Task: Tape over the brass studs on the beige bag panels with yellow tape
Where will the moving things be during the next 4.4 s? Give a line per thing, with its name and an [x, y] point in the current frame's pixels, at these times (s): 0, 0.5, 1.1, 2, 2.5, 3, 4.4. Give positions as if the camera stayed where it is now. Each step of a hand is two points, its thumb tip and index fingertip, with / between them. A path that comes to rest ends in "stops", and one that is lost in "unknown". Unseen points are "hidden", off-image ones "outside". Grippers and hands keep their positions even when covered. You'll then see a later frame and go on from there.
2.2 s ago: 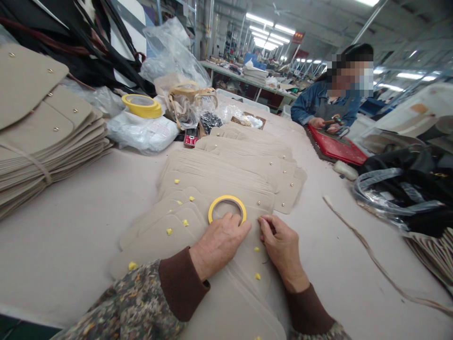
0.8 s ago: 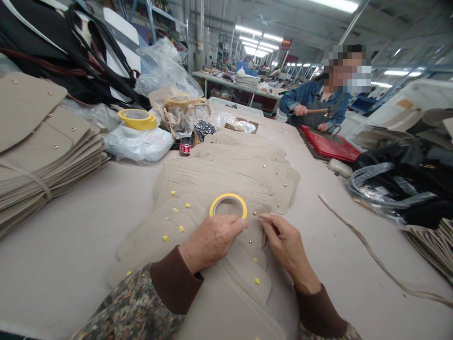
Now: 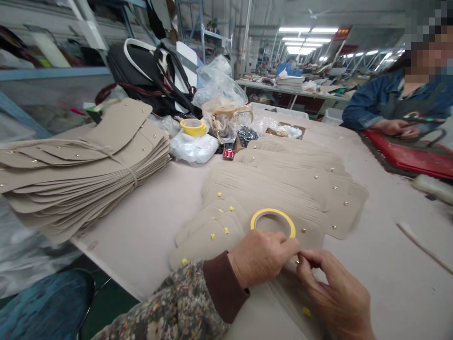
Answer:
left hand: [291, 254]/[290, 254] [286, 255]/[284, 259] [283, 255]/[283, 259] [284, 252]/[286, 256] [298, 258]/[308, 243] [288, 255]/[288, 261] [283, 249]/[286, 253]
right hand: [305, 261]/[300, 259] [305, 258]/[303, 263] [299, 261]/[296, 264] [297, 260]/[302, 273] [314, 265]/[307, 256] [308, 263]/[302, 266] [311, 247]/[311, 250]

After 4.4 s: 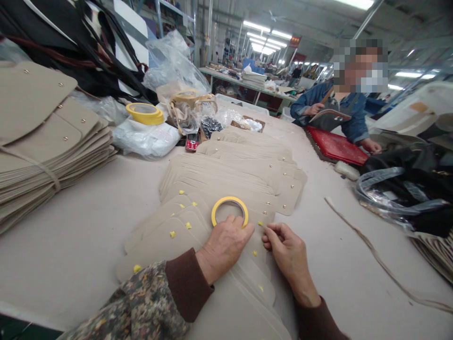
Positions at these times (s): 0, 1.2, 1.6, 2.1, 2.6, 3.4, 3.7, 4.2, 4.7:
thin yellow tape roll: [229, 214] [224, 204] [229, 197] [235, 207] [237, 212] [236, 216] [235, 219] stops
left hand: [242, 233]/[244, 237] [240, 220]/[242, 222] [242, 215]/[246, 215] [244, 227]/[253, 224] [250, 233]/[258, 223] [251, 237]/[248, 241] stops
right hand: [264, 227]/[264, 229] [272, 220]/[268, 220] [274, 219]/[268, 214] [274, 224]/[271, 218] [261, 234]/[254, 232] [267, 233]/[266, 236] [262, 237]/[261, 245] [261, 240]/[258, 246] [266, 244]/[265, 247]

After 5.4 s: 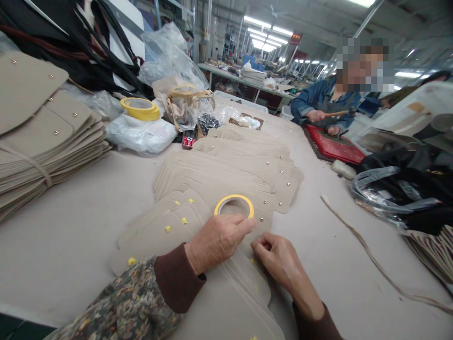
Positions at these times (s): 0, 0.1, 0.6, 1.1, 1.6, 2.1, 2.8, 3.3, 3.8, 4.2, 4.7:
left hand: [246, 230]/[256, 226] [248, 232]/[260, 221] [251, 238]/[256, 232] [250, 234]/[249, 241] [243, 232]/[243, 235] [241, 230]/[242, 234] [243, 225]/[245, 227] [250, 237]/[255, 230] [254, 239]/[248, 238] [247, 226]/[245, 230] [243, 229]/[243, 232]
right hand: [257, 243]/[258, 253] [255, 240]/[257, 247] [258, 237]/[252, 240] [260, 228]/[258, 234] [262, 219]/[261, 223] [264, 220]/[264, 223] [258, 233]/[257, 239] [249, 236]/[243, 229] [255, 239]/[256, 238] [266, 225]/[265, 230] [259, 230]/[258, 236]

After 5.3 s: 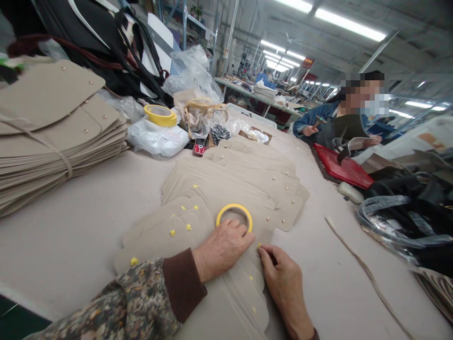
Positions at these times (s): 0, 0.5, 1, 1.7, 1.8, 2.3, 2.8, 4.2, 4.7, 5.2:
left hand: [244, 242]/[244, 245] [250, 243]/[254, 244] [254, 248]/[259, 243] [248, 240]/[247, 245] [245, 239]/[243, 243] [245, 242]/[243, 245] [243, 240]/[242, 243] [251, 245]/[255, 238] [249, 243]/[247, 249] [248, 236]/[245, 240]
right hand: [263, 250]/[260, 252] [260, 252]/[258, 260] [263, 251]/[256, 251] [271, 237]/[270, 242] [270, 237]/[269, 240] [262, 244]/[261, 249] [264, 241]/[268, 241] [259, 247]/[251, 244] [259, 246]/[255, 248] [266, 234]/[264, 236]

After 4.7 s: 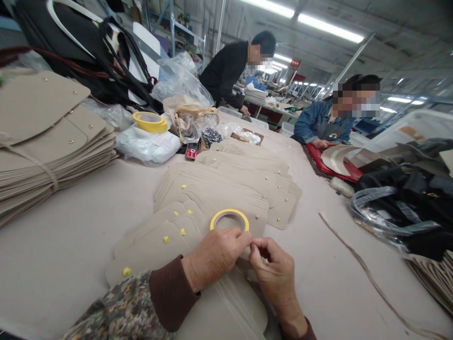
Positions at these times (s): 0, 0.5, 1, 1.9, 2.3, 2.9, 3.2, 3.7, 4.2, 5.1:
thin yellow tape roll: [229, 225] [230, 215] [225, 219] [224, 220] [230, 215] [232, 220] [229, 222] [227, 216] [227, 217] [225, 212]
left hand: [244, 244]/[242, 250] [243, 237]/[241, 241] [235, 239]/[237, 243] [235, 239]/[236, 243] [237, 237]/[241, 239] [243, 242]/[252, 233] [240, 242]/[241, 247] [241, 238]/[239, 242] [239, 238]/[238, 242] [237, 233]/[238, 234]
right hand: [254, 246]/[250, 249] [261, 234]/[259, 236] [254, 242]/[253, 250] [251, 247]/[249, 250] [248, 248]/[251, 264] [252, 245]/[245, 245] [254, 246]/[249, 247] [260, 231]/[259, 234] [254, 232]/[254, 233] [249, 243]/[249, 251]

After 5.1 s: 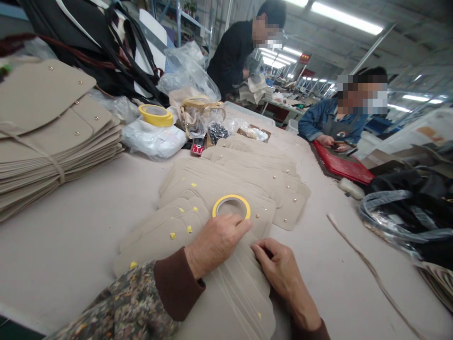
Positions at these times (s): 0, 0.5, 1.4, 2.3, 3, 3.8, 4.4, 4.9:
thin yellow tape roll: [231, 211] [236, 217] [230, 209] [220, 214] [219, 214] [229, 215] [227, 216] [225, 214]
left hand: [244, 233]/[245, 234] [251, 240]/[258, 228] [245, 229]/[242, 232] [230, 232]/[231, 236] [230, 231]/[231, 235] [241, 237]/[255, 223] [239, 236]/[241, 241] [239, 233]/[239, 238]
right hand: [256, 243]/[255, 251] [259, 240]/[253, 235] [258, 223]/[257, 226] [249, 243]/[249, 251] [253, 249]/[252, 251] [257, 242]/[253, 237] [253, 240]/[249, 240] [258, 223]/[258, 225]

